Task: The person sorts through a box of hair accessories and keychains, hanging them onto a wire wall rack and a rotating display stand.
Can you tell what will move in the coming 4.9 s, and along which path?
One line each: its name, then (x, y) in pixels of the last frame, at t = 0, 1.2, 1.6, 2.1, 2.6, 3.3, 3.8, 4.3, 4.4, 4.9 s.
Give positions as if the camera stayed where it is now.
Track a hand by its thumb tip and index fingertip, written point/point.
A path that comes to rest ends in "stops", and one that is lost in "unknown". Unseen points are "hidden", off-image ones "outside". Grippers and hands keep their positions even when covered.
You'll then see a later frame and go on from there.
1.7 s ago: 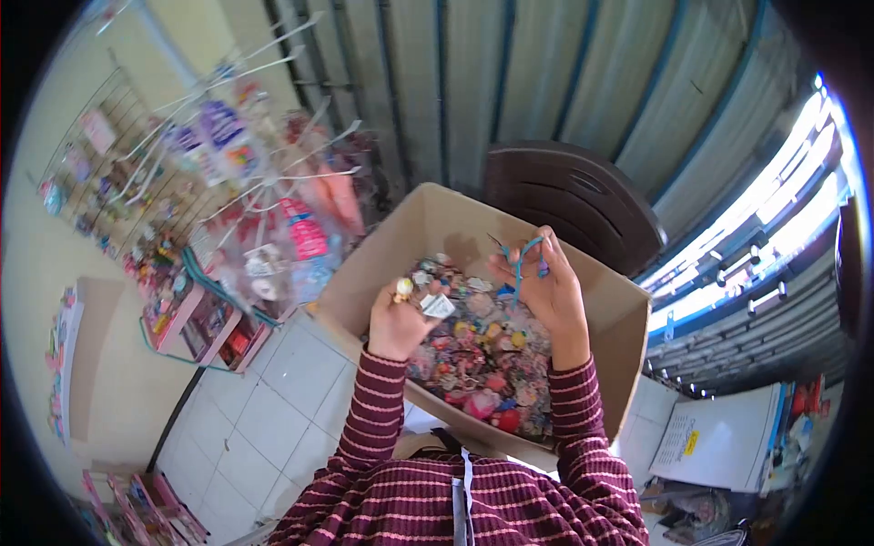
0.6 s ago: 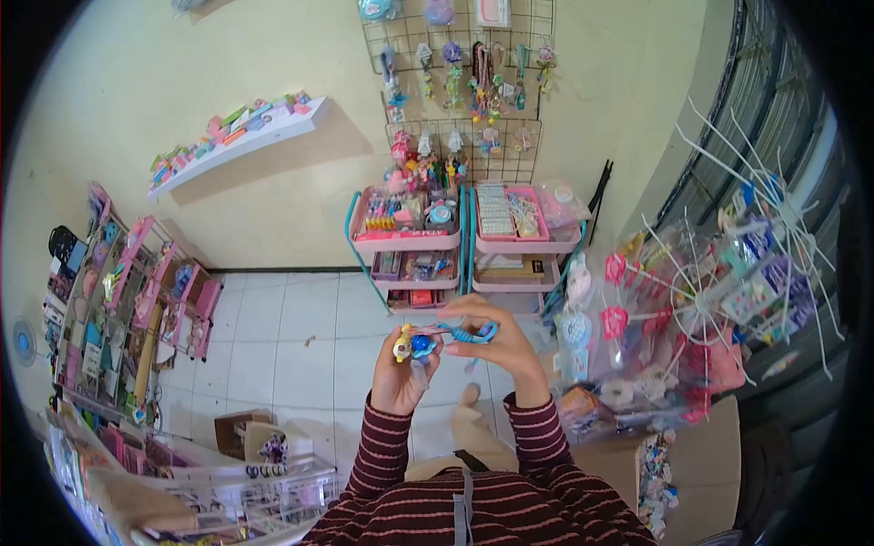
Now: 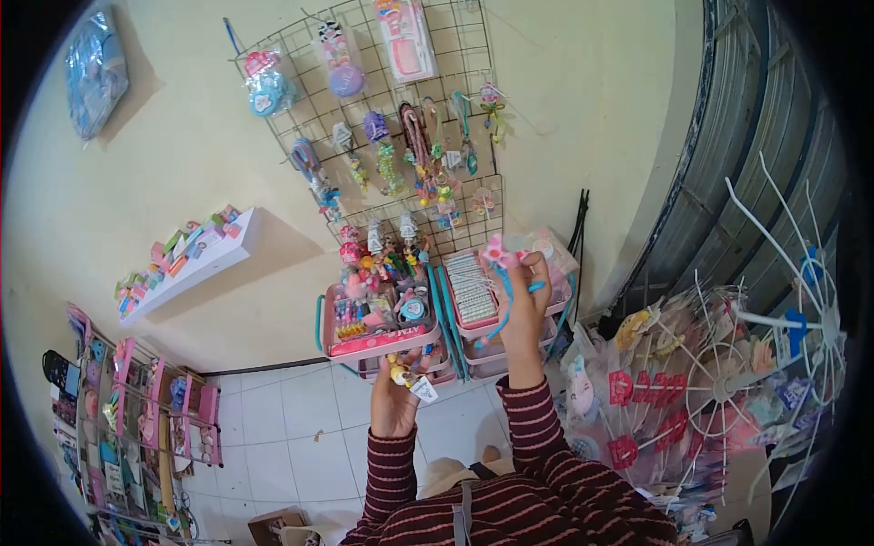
blue hair tie with pink card: (503, 277) (513, 115) (492, 104) stops
yellow figure keychain with white tag: (407, 377) (415, 216) (416, 205) (408, 216) (387, 257) (408, 258) (414, 236) hidden hidden hidden
left hand: (381, 361)/(400, 360) (407, 206)/(416, 207) (407, 201)/(418, 200) (396, 212)/(408, 211) (365, 266)/(376, 263) (404, 292)/(413, 291) (412, 288)/(424, 292) (504, 340)/(519, 345) (546, 431)/(550, 441) outside
right hand: (513, 258)/(517, 269) (510, 121)/(504, 105) (481, 141)/(481, 115) (422, 232)/(429, 227) (410, 256)/(415, 255) (410, 246)/(415, 236) (417, 229)/(430, 215) (524, 418)/(537, 408) (548, 472)/(560, 465) outside

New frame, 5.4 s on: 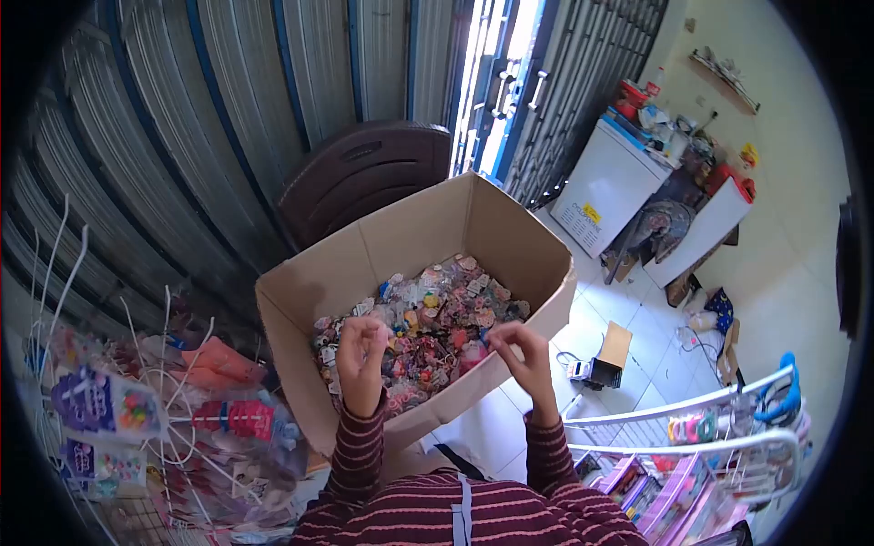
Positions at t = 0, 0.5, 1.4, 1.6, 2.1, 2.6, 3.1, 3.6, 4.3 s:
dark braided hair tie with pink card: hidden hidden (438, 306) (422, 273) (404, 227) outside outside hidden hidden
pink flower hair tie with bead: hidden hidden hidden (410, 344) (349, 351) outside outside hidden hidden
left hand: (381, 331)/(380, 328) (404, 333)/(399, 329) (424, 354)/(418, 351) (416, 350)/(409, 353) (356, 365)/(349, 352) outside outside unknown
right hand: (494, 342)/(493, 334) (450, 292)/(444, 280) (423, 296)/(423, 298) (415, 265)/(419, 272) (411, 179)/(363, 192) outside outside unknown

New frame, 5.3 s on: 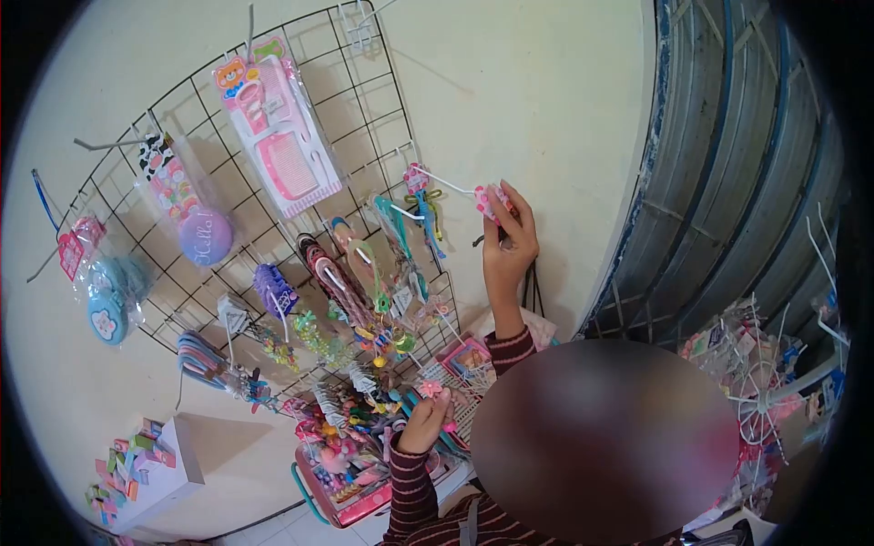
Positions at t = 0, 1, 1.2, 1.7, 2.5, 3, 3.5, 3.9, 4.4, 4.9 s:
dark braided hair tie with pink card: (489, 207) (425, 194) (426, 202) stops
pink flower hair tie with bead: (436, 399) (417, 395) (393, 414) (368, 428) (358, 413) (321, 317) hidden hidden hidden hidden
left hand: (443, 391)/(459, 411) (423, 388)/(447, 392) (357, 395)/(377, 385) (353, 416)/(359, 389) (400, 428)/(400, 418) (410, 387)/(375, 365) (480, 438)/(460, 412) outside/(662, 536) unknown
right hand: (492, 217)/(492, 191) (439, 241)/(431, 208) (452, 322)/(446, 302) (418, 415)/(424, 414) (368, 374)/(367, 396) (351, 302)/(355, 302) (525, 485)/(554, 452) outside/(694, 542) unknown

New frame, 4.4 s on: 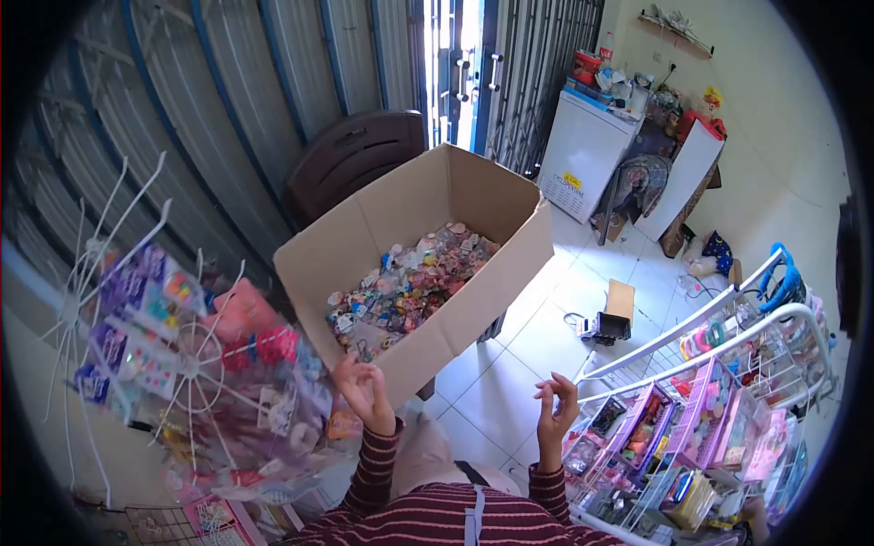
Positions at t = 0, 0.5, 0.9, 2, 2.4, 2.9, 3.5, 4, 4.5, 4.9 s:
pastel hair tie with pink dotted card: hidden hidden hidden (387, 182) (267, 331) outside (138, 542) (120, 532) hidden hidden
beaded hair tie with pink dotted card: hidden hidden hidden (360, 261) (389, 472) outside outside outside outside outside
left hand: (377, 373)/(354, 357) (391, 248)/(383, 236) (413, 261)/(406, 252) (366, 262)/(359, 268) (345, 517)/(343, 500) outside outside outside unknown
right hand: (545, 388)/(552, 376) (501, 224)/(499, 212) (423, 202)/(414, 204) (392, 185)/(379, 191) (262, 309)/(320, 322) outside (127, 530)/(128, 529) (113, 519)/(115, 518) unknown

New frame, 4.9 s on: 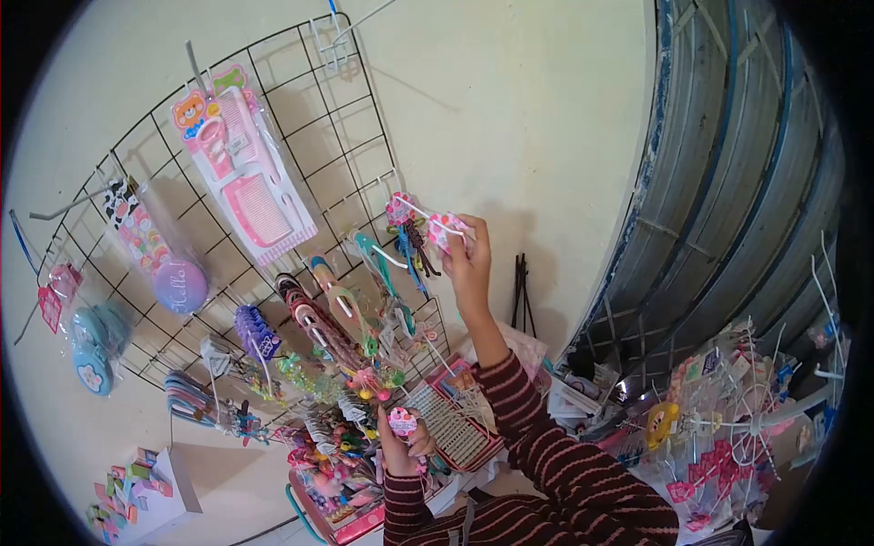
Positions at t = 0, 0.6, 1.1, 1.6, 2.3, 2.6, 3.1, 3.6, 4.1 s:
pastel hair tie with pink dotted card: (445, 235) (403, 220) (403, 220) (403, 220) hidden hidden hidden hidden hidden
beaded hair tie with pink dotted card: (403, 423) (433, 406) (478, 276) (422, 227) (407, 224) stops
left hand: (376, 410)/(415, 414) (408, 390)/(440, 411) (456, 394)/(472, 399) (416, 414)/(429, 415) (462, 476)/(471, 480) (582, 537)/(583, 538) unknown
right hand: (452, 229)/(454, 223) (443, 385)/(434, 365) (473, 262)/(473, 262) (416, 216)/(434, 208) (481, 503)/(481, 495) outside unknown

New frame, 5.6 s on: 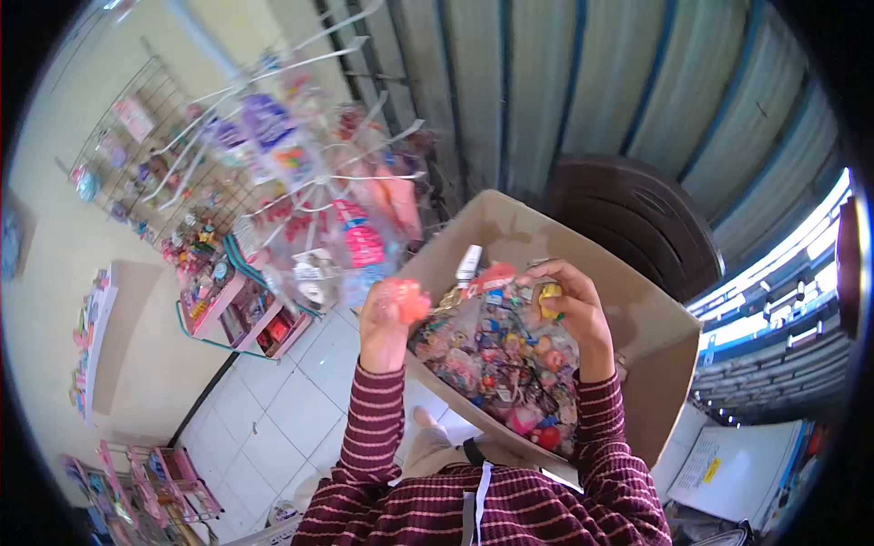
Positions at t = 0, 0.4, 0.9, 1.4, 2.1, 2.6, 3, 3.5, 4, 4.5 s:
coral strap keychain: (457, 291) (250, 368) (230, 392) (194, 333) (179, 305) (162, 284) (164, 274) (172, 220) (172, 156) (179, 143)
yellow toy keychain with white tag: (549, 298) (204, 305) (199, 301) (180, 246) (176, 254) (180, 252) (184, 250) (164, 233) stops
left hand: (390, 303)/(395, 281) (222, 363)/(217, 353) (212, 405)/(209, 400) (179, 347)/(178, 341) (169, 316)/(167, 305) (151, 292)/(150, 286) (154, 282)/(152, 277) (168, 225)/(166, 224) (183, 192)/(191, 188) (190, 185)/(197, 182)
right hand: (549, 304)/(533, 273) (219, 344)/(181, 306) (203, 321)/(187, 297) (179, 259)/(171, 246) (175, 254)/(176, 259) (181, 253)/(181, 256) (182, 260)/(182, 255) (171, 219)/(173, 209) (172, 148)/(174, 144) (177, 134)/(180, 128)

